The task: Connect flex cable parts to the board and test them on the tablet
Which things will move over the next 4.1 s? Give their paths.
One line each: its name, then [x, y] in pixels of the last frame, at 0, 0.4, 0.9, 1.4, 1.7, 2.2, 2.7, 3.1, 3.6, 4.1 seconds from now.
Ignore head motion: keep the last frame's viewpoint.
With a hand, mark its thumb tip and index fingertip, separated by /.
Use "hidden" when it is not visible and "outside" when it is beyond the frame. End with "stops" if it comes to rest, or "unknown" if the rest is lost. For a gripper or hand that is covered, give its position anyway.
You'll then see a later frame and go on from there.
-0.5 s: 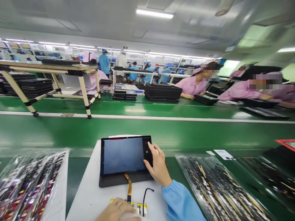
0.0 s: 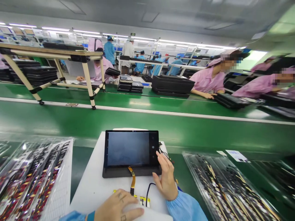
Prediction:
white foam block: [148, 215] [142, 213] [145, 215] [147, 215] [149, 215] [149, 217] [150, 217] [150, 215] [148, 218] outside
left hand: [136, 215]/[143, 208] [139, 219]/[144, 211] outside/[142, 213] [137, 220]/[143, 211] outside/[143, 210] outside/[145, 210] outside/[144, 210] outside/[145, 210] [137, 220]/[145, 214] [134, 219]/[142, 213]
right hand: [155, 168]/[160, 155] [152, 173]/[153, 157] [155, 172]/[153, 161] [155, 171]/[153, 159] [156, 170]/[153, 159] [145, 184]/[143, 164] [145, 183]/[143, 163] [154, 177]/[150, 169] [154, 177]/[154, 160] [152, 180]/[149, 170]

